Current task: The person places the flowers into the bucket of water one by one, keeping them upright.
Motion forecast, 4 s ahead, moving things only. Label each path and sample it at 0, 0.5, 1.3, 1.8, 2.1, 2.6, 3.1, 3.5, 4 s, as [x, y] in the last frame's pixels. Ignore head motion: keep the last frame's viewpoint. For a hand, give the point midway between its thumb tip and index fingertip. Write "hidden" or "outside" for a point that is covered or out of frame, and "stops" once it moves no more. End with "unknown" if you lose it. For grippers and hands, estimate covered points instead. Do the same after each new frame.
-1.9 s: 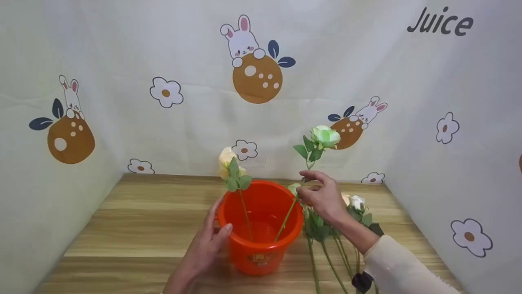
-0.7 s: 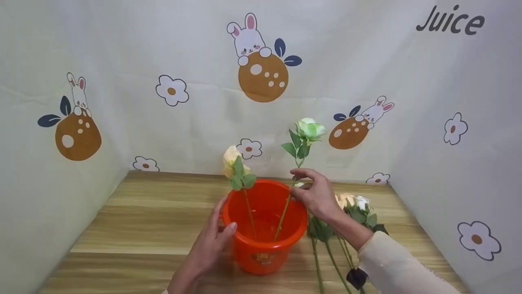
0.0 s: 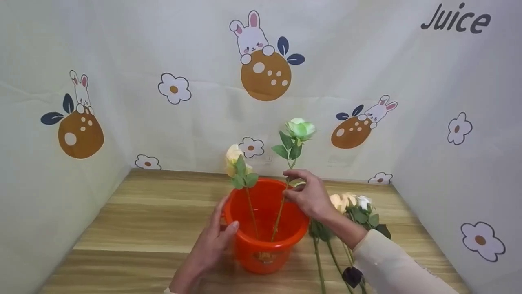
pale green rose with leafy stem: [294, 151] [286, 152] [273, 153] [266, 156] [264, 158] stops
right hand: [279, 186] [273, 188] [262, 190] [258, 193] [257, 195] [256, 195] [254, 196] [255, 196] [261, 197]

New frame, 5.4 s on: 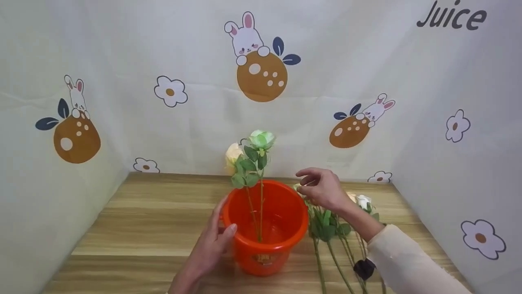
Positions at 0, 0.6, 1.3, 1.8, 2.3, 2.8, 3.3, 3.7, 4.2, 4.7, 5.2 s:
right hand: [293, 184] [312, 193] [335, 206] [346, 215] [358, 222] [362, 230] [367, 235] [369, 239] [369, 240] [366, 241] [369, 249]

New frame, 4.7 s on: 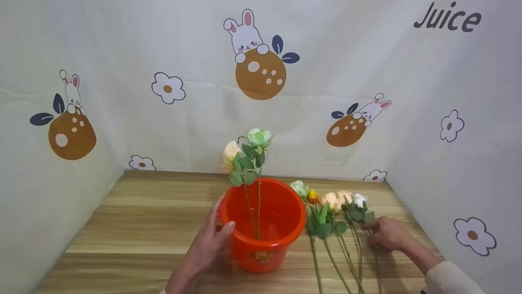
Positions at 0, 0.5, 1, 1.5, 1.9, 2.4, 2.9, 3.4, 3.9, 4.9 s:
white rose with leafy stem: [364, 215] [365, 216] [366, 216] [370, 216] [373, 215] [371, 208] [367, 196] [361, 192] [354, 191] [343, 186]
right hand: [362, 239] [365, 246] [366, 245] [372, 247] [371, 243] [368, 232] [360, 221] [354, 217] [347, 215] [333, 208]

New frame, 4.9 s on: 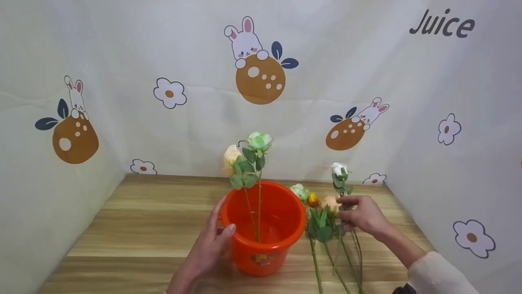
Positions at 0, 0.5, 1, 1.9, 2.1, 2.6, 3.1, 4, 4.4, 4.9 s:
white rose with leafy stem: [342, 189] [335, 184] [329, 178] [323, 166] [322, 164] [316, 159] [308, 154] [291, 156] [285, 160] [280, 162]
right hand: [333, 211] [326, 205] [318, 197] [309, 182] [307, 180] [300, 178] [292, 181] [277, 186] [272, 190] [269, 193]

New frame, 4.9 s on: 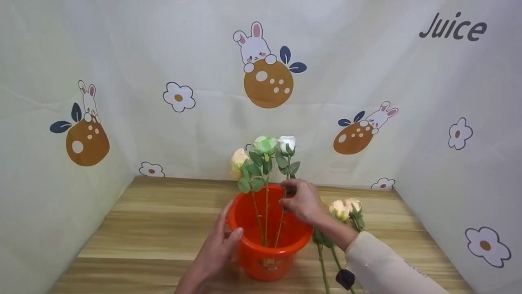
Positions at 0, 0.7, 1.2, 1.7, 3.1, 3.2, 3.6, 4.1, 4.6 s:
white rose with leafy stem: [288, 166] [284, 169] [283, 171] stops
right hand: [276, 196] [274, 201] [275, 205] [274, 211] [281, 196] [286, 194] [298, 191] [311, 196] [324, 205]

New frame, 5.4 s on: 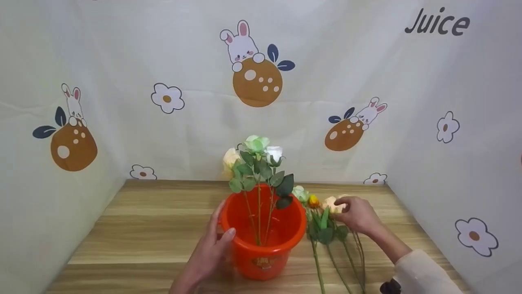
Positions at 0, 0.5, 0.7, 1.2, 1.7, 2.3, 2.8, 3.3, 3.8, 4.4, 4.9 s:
peach rose with thin stem: [349, 212] [349, 212] [349, 212] [349, 212] [349, 212] [351, 216] [351, 214] [354, 212] [361, 208] [367, 204] [368, 198]
right hand: [331, 214] [338, 223] [341, 226] [346, 232] [350, 237] [350, 242] [352, 238] [357, 233] [360, 228] [363, 222] [363, 216]

